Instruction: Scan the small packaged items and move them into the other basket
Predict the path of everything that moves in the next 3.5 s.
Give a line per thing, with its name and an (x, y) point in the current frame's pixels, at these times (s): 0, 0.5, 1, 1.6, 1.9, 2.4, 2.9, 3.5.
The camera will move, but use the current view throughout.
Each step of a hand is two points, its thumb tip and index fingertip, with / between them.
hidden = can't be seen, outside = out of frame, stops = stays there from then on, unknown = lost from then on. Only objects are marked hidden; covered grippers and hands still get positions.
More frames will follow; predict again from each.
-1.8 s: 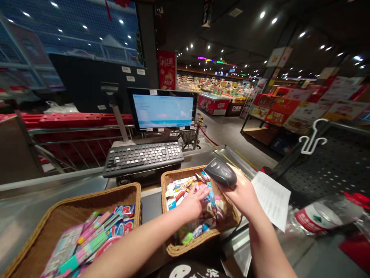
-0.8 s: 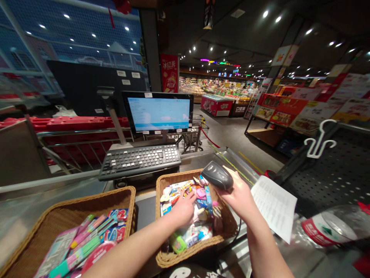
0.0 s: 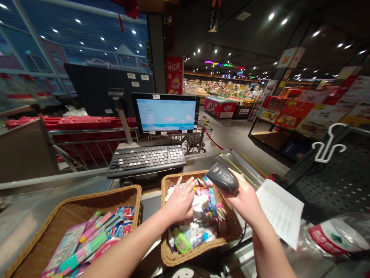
black barcode scanner: (223, 178) (203, 182) (175, 192) (148, 201) (137, 204) (126, 205) (119, 205) (121, 205)
white and yellow correction tape pack: (195, 201) (171, 171) (144, 171) (111, 181) (99, 186) (87, 191) (92, 207) (109, 214)
left hand: (193, 207)/(195, 196) (164, 178)/(164, 172) (134, 180)/(137, 172) (99, 191)/(104, 181) (86, 196)/(94, 184) (73, 202)/(81, 191) (85, 217)/(87, 207) (100, 223)/(103, 215)
right hand: (222, 188)/(222, 175) (204, 194)/(200, 181) (179, 204)/(171, 190) (152, 216)/(144, 203) (143, 218)/(134, 203) (128, 220)/(122, 205) (120, 219)/(116, 207) (121, 219)/(118, 210)

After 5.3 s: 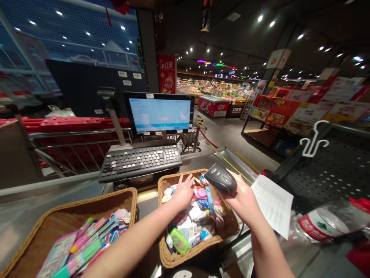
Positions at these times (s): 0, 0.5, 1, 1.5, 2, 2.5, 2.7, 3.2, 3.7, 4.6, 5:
black barcode scanner: hidden (225, 177) (221, 178) (223, 180) (212, 177) (174, 176) (162, 182) (142, 190) (120, 203) (87, 222) (82, 224)
pink tube with green end: (199, 193) (199, 193) (191, 197) (189, 195) (175, 173) (136, 166) (124, 170) (103, 179) (84, 194) (73, 221) (80, 230)
left hand: (195, 198)/(192, 195) (186, 191)/(188, 192) (180, 202)/(180, 198) (179, 193)/(179, 197) (163, 176)/(163, 176) (123, 172)/(125, 169) (108, 177)/(111, 174) (80, 189)/(85, 186) (56, 208)/(61, 205) (39, 241)/(43, 241) (47, 248)/(51, 248)

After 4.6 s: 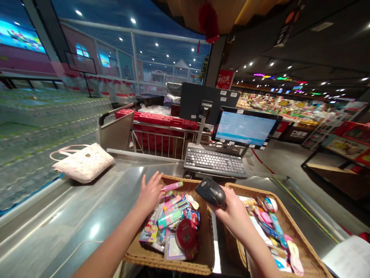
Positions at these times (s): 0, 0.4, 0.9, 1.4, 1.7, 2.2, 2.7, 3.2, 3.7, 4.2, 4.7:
black barcode scanner: (211, 192) (205, 192) (214, 190) (276, 196) (296, 200) (307, 199) (315, 200) (321, 203) (311, 201) (295, 191) (264, 189)
pink tube with green end: (172, 186) (169, 195) stops
pink and yellow correction tape pack: hidden hidden hidden hidden hidden hidden hidden (261, 207) (270, 192) (265, 167) (236, 160)
left hand: (163, 190)/(163, 191) (161, 196)/(161, 198) (162, 199)/(161, 198) (192, 194)/(190, 191) (228, 199)/(224, 196) (242, 203)/(240, 204) (259, 214)/(261, 211) (252, 224)/(249, 214) (250, 193)/(250, 188) (240, 169)/(239, 164) (216, 163)/(216, 158)
right hand: (213, 203)/(210, 199) (205, 202)/(201, 190) (213, 200)/(211, 192) (271, 204)/(271, 200) (293, 209)/(289, 205) (308, 209)/(300, 198) (317, 211)/(310, 203) (322, 214)/(313, 205) (311, 212)/(303, 196) (295, 201)/(288, 187) (267, 198)/(258, 184)

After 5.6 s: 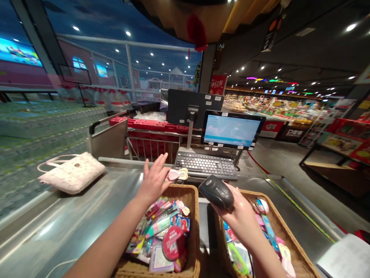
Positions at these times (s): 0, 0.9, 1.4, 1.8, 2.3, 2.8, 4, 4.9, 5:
black barcode scanner: (216, 192) (194, 196) (180, 208) (170, 221) (217, 211) (281, 215) (285, 211) (262, 200) (256, 200)
pink and yellow correction tape pack: (178, 175) (155, 207) (148, 230) (147, 239) (140, 256) stops
left hand: (169, 178)/(170, 174) (147, 211)/(147, 207) (138, 236)/(142, 226) (138, 242)/(147, 229) (185, 214)/(188, 201) (236, 223)/(239, 219) unknown
right hand: (217, 202)/(214, 188) (195, 205)/(192, 197) (183, 219)/(179, 214) (175, 233)/(170, 223) (219, 224)/(214, 213) (281, 229)/(277, 222) (288, 225)/(288, 225) (262, 210)/(259, 195) (257, 209)/(253, 196)

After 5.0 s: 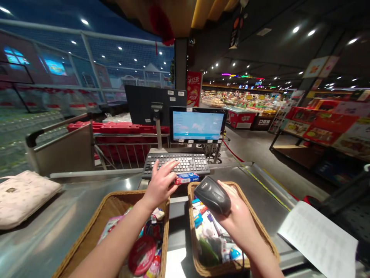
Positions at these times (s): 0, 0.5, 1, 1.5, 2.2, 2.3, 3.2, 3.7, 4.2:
black barcode scanner: (213, 195) (196, 198) (186, 201) (172, 208) (161, 215) (160, 216) (169, 215) (207, 208) (245, 210)
small blue box: (187, 178) (171, 174) (160, 179) (145, 192) (144, 216) (145, 216) (152, 217) stops
left hand: (177, 182)/(175, 184) (160, 178)/(157, 181) (149, 183)/(148, 185) (133, 197)/(129, 201) (132, 219)/(131, 220) (133, 219)/(133, 219) (145, 213)/(146, 216) (164, 204)/(170, 197) (206, 237)/(205, 231)
right hand: (213, 205)/(210, 192) (199, 210)/(192, 197) (189, 214)/(182, 199) (174, 222)/(168, 206) (162, 229)/(158, 215) (161, 229)/(157, 216) (169, 229)/(166, 212) (205, 221)/(205, 204) (245, 224)/(243, 204)

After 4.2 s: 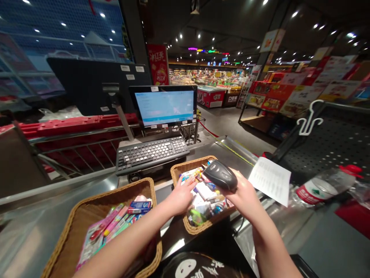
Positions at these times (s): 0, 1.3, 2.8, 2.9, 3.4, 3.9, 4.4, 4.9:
black barcode scanner: (220, 175) (221, 162) (172, 180) (169, 182) (152, 192) (138, 203) (128, 212) (157, 196)
lime green packaged item: (196, 217) (197, 172) (135, 166) (131, 169) (113, 191) (107, 215) (108, 223) hidden
left hand: (193, 207)/(192, 203) (189, 176)/(188, 176) (126, 174)/(127, 175) (123, 178)/(122, 179) (101, 200)/(104, 201) (98, 223)/(99, 223) (104, 231)/(111, 222) (123, 214)/(121, 211)
right hand: (221, 186)/(218, 171) (221, 171)/(219, 160) (176, 189)/(168, 179) (173, 192)/(165, 180) (155, 203)/(146, 192) (142, 215)/(135, 204) (131, 222)/(126, 213) (159, 207)/(153, 196)

